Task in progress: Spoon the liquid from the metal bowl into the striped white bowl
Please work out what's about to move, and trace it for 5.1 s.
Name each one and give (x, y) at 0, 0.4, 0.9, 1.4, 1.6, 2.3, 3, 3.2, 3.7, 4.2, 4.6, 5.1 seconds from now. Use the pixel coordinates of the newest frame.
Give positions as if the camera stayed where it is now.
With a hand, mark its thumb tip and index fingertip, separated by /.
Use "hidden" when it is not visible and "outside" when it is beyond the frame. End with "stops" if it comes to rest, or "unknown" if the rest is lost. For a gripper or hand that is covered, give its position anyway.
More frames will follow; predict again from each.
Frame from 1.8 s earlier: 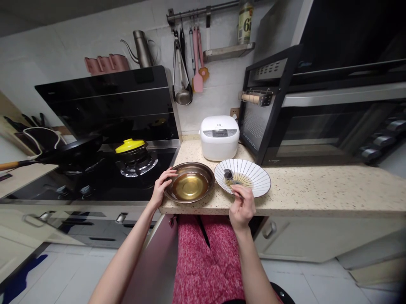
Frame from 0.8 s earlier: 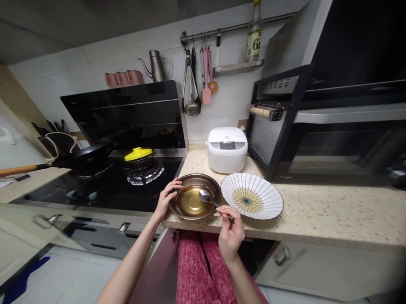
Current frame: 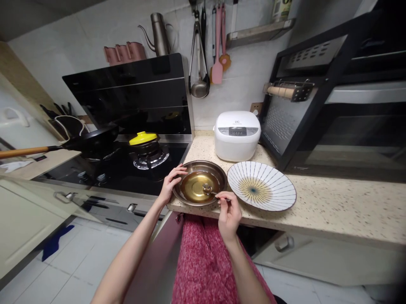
small metal spoon: (213, 193) (211, 193) (215, 190) (224, 187) (236, 186) (244, 187) (219, 193) (215, 194) (211, 194) (213, 193) (222, 189) (237, 188)
right hand: (224, 198)/(218, 199) (225, 198)/(219, 199) (231, 198)/(224, 199) (244, 197)/(237, 197) (256, 197)/(250, 197) (251, 203)/(243, 197) (231, 206)/(225, 204) (224, 202)/(218, 201) (222, 199)/(216, 199) (228, 200)/(222, 200) (241, 202)/(235, 201) (258, 202)/(253, 201)

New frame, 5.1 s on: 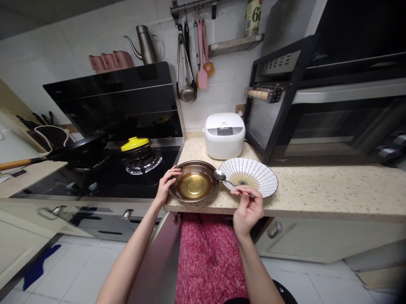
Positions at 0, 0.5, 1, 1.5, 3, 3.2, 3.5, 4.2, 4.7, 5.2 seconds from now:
small metal spoon: (228, 182) (233, 183) (230, 182) (230, 181) (205, 190) (206, 190) (209, 189) (227, 181) (233, 182) (233, 181)
right hand: (245, 192)/(241, 191) (244, 194)/(240, 192) (236, 195)/(229, 191) (237, 200)/(232, 196) (214, 195)/(209, 195) (215, 195)/(210, 195) (221, 196)/(216, 196) (244, 193)/(240, 192) (240, 196)/(234, 192) (239, 197)/(234, 193)

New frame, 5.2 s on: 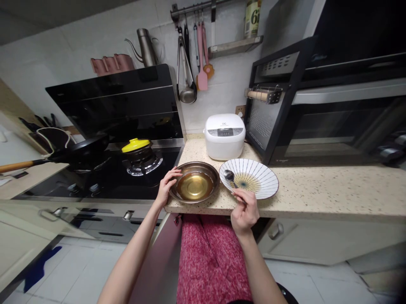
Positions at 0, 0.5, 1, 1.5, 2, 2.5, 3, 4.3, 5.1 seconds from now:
small metal spoon: (233, 182) (212, 189) (208, 191) (207, 191) (215, 187) (232, 183) (231, 182) (209, 191) (206, 189)
right hand: (240, 198)/(235, 193) (222, 197)/(216, 196) (215, 195)/(210, 195) (217, 195)/(212, 195) (230, 195)/(224, 195) (246, 194)/(242, 193) (241, 197)/(235, 192) (217, 195)/(211, 195) (218, 195)/(212, 195)

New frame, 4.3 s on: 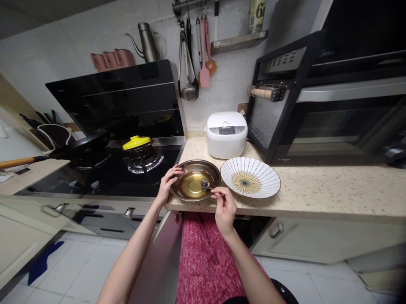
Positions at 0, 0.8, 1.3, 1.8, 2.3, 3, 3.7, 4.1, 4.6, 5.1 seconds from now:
small metal spoon: (211, 189) (208, 187) (216, 182) (232, 179) (235, 180) (221, 182) (210, 187) (208, 190) (206, 186) (211, 188)
right hand: (218, 193)/(213, 193) (219, 194)/(213, 193) (230, 194)/(224, 195) (247, 193)/(241, 192) (242, 197)/(236, 191) (240, 196)/(234, 197) (220, 194)/(214, 194) (219, 192)/(213, 194) (219, 194)/(214, 196) (226, 195)/(220, 198)

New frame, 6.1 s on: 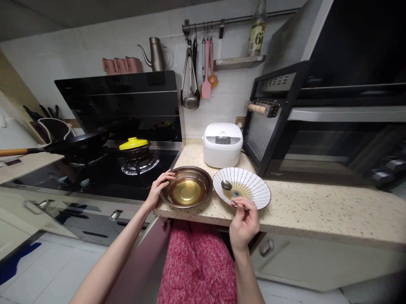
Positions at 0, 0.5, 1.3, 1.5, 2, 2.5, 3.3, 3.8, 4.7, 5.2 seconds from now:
small metal spoon: (232, 192) (231, 191) (203, 195) (200, 196) (196, 195) (196, 196) (196, 194) (202, 195) (227, 183) (230, 188)
right hand: (241, 204)/(236, 203) (237, 206)/(231, 203) (213, 209)/(207, 208) (207, 207)/(203, 206) (205, 204)/(200, 205) (204, 203)/(198, 206) (205, 205)/(199, 205) (211, 207)/(206, 207) (239, 192)/(234, 192) (234, 198)/(226, 194)

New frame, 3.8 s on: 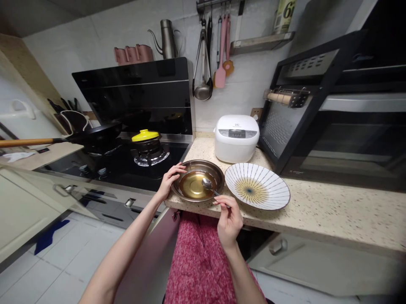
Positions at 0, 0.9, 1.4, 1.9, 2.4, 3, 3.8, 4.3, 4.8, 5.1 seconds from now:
small metal spoon: (213, 190) (241, 180) (245, 185) (226, 186) (212, 189) (209, 189) (217, 187) (237, 186) (242, 185) (227, 186)
right hand: (223, 203)/(217, 203) (256, 191)/(250, 190) (249, 196)/(241, 192) (239, 203)/(233, 201) (218, 195)/(212, 195) (220, 194)/(215, 194) (231, 198)/(225, 199) (251, 203)/(245, 200) (249, 204)/(242, 198) (236, 203)/(231, 200)

